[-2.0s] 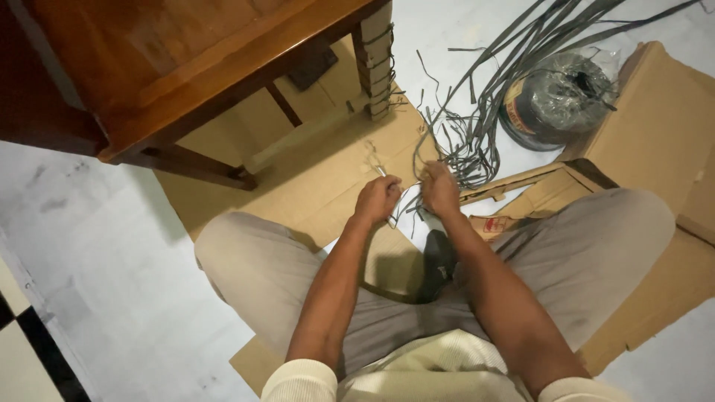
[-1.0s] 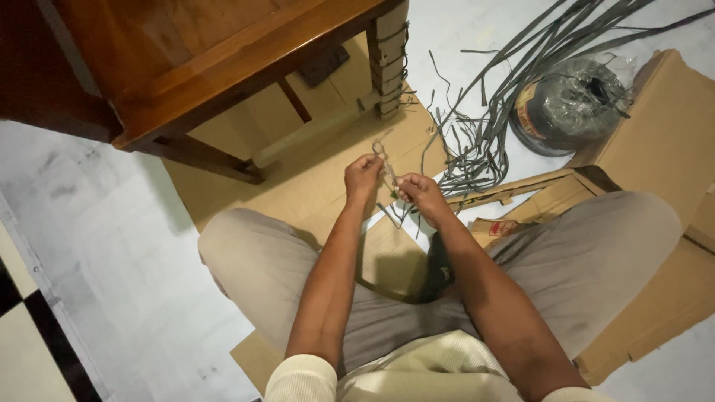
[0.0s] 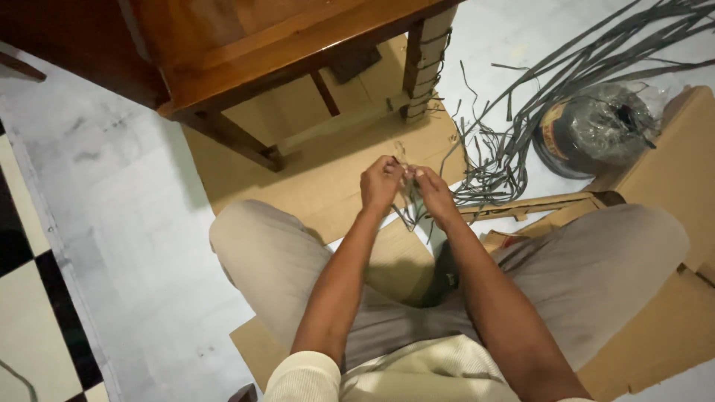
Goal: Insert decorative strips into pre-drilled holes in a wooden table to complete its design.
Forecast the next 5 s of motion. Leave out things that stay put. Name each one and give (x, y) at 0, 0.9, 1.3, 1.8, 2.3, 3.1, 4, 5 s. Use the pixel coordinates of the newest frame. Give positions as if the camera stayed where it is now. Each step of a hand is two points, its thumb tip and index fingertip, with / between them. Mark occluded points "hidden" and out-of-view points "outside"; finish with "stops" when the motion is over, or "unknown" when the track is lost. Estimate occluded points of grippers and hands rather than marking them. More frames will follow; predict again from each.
short dark grey plastic strip: (406, 173) (396, 163) (381, 149) (367, 140) (367, 137) (363, 128) (370, 124) (363, 122)
left hand: (403, 165)/(398, 166) (351, 116)/(347, 106) (356, 118)/(347, 106) (362, 118)/(356, 127) (353, 111)/(346, 110) (356, 115)/(358, 114) (359, 125)/(363, 116) (359, 120)/(363, 113)
right hand: (417, 171)/(408, 170) (404, 165)/(405, 172) (383, 150)/(385, 155) (372, 141)/(371, 138) (368, 143)/(366, 146) (370, 141)/(369, 137) (371, 128)/(375, 140) (365, 142)/(361, 137)

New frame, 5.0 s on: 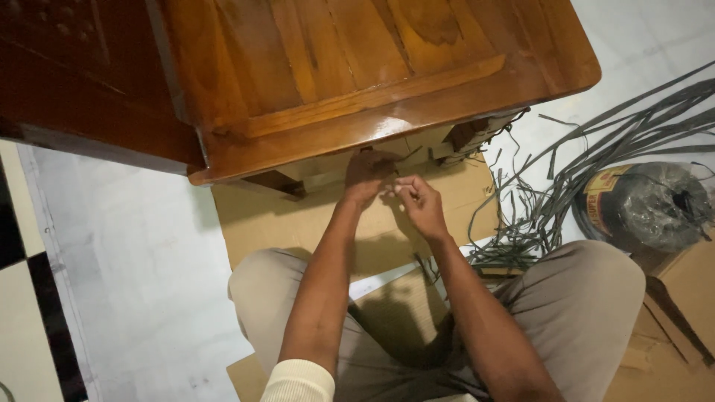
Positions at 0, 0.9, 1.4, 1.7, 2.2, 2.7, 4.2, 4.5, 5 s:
left hand: (394, 166)/(398, 158) (391, 166)/(393, 163) (389, 160)/(394, 155) (395, 166)/(391, 161) (379, 148)/(374, 149) (373, 151)/(367, 148) (392, 170)/(392, 165) stops
right hand: (398, 189)/(394, 183) (410, 169)/(411, 163) (405, 173)/(404, 171) (407, 170)/(403, 170) (405, 181)/(409, 191) (402, 185)/(400, 181) (407, 172)/(407, 169) (405, 176)/(406, 167) (401, 177)/(407, 180)

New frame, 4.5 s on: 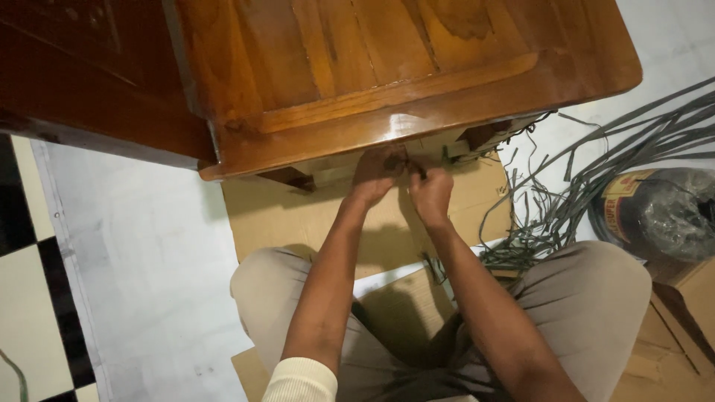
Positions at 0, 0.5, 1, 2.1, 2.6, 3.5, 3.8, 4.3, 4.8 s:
short dark grey plastic strip: (410, 163) (407, 164) (406, 166) (399, 171) (398, 171) (412, 157) stops
left hand: (404, 165)/(404, 159) (401, 161)/(402, 156) (402, 166)/(400, 158) (399, 155)/(397, 156) (394, 152)/(392, 152) (407, 166)/(400, 139) (436, 185)/(424, 159) (461, 232)/(464, 230) (460, 238)/(461, 235)
right hand: (416, 172)/(417, 163) (411, 173)/(418, 177) (408, 173)/(403, 169) (407, 180)/(406, 182) (406, 186)/(404, 188) (431, 212)/(429, 213) (455, 224)/(451, 225) (478, 231)/(475, 232) (492, 233)/(489, 230)

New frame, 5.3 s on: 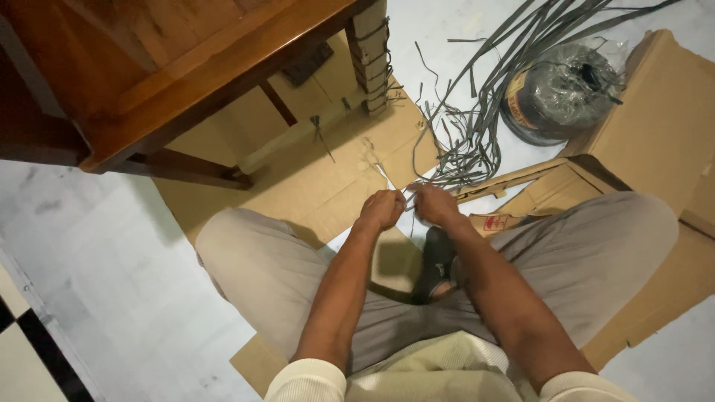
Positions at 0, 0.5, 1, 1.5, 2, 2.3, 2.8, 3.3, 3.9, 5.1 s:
short dark grey plastic strip: (408, 198) (395, 184) (374, 176) (352, 183) (337, 182) (338, 189) (315, 168) (320, 162) (335, 156) (328, 160)
left hand: (400, 204)/(402, 203) (392, 176)/(393, 189) (371, 164)/(374, 165) (315, 162)/(322, 158) (315, 152)/(327, 149) (308, 153)/(318, 148) (289, 144)/(294, 146) (297, 164)/(290, 170) (329, 166)/(333, 154) (308, 146)/(315, 147)
right hand: (418, 195)/(413, 187) (399, 187)/(398, 185) (386, 193)/(387, 195) (378, 197)/(379, 200) (349, 177)/(343, 167) (338, 185)/(336, 180) (335, 181)/(334, 180) (345, 158)/(344, 163) (338, 159)/(341, 166) (342, 166)/(336, 176)

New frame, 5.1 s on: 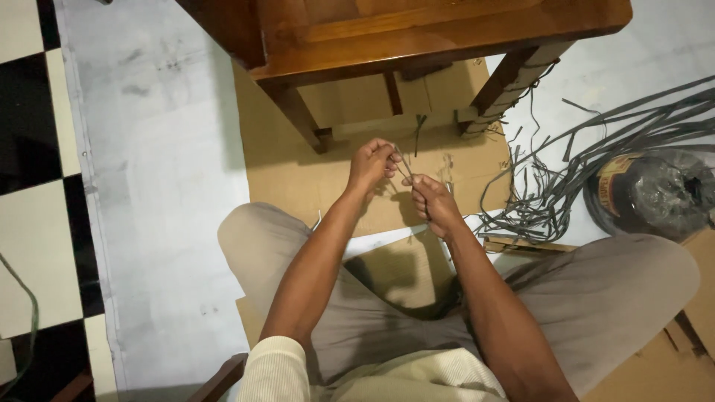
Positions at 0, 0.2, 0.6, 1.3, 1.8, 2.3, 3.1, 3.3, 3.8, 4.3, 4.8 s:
short dark grey plastic strip: (404, 168) (403, 167) (398, 168) (401, 171) (400, 164) (396, 164) (394, 175) (407, 178) (399, 180) (389, 179) (389, 168)
left hand: (390, 147)/(396, 150) (387, 145)/(390, 148) (383, 140)/(387, 145) (386, 137)/(391, 138) (383, 133)/(388, 128) (378, 130)/(381, 129) (383, 137)/(385, 136) (406, 155)/(410, 157) (389, 148)/(392, 151) (369, 134)/(365, 128) (376, 129)/(359, 121)
right hand: (416, 179)/(407, 185) (415, 182)/(405, 187) (410, 186)/(401, 190) (408, 193)/(399, 193) (409, 194)/(400, 191) (408, 194)/(399, 190) (410, 192)/(405, 174) (416, 180)/(415, 162) (405, 189)/(404, 193) (402, 189)/(395, 190) (392, 167)/(398, 171)

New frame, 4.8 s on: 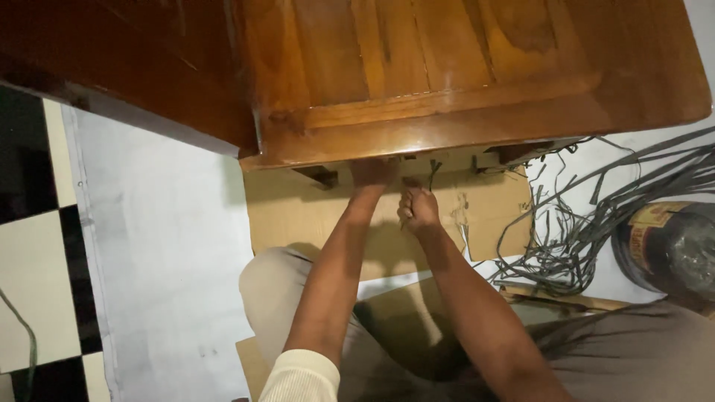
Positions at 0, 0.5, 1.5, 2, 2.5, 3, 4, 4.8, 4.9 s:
short dark grey plastic strip: (406, 188) (405, 189) (405, 174) stops
left hand: (395, 149)/(378, 140) (402, 154)/(384, 143) (407, 165)/(400, 161) (405, 166)/(402, 160) (411, 169)/(404, 163) (402, 165)/(403, 161) stops
right hand: (408, 186)/(414, 192) (406, 183)/(410, 185) (409, 187)/(406, 185) (409, 185)/(408, 181) (420, 179)/(422, 178) (418, 177)/(416, 172) (414, 172)/(413, 172) (409, 177)/(410, 167) (409, 177)/(411, 166)

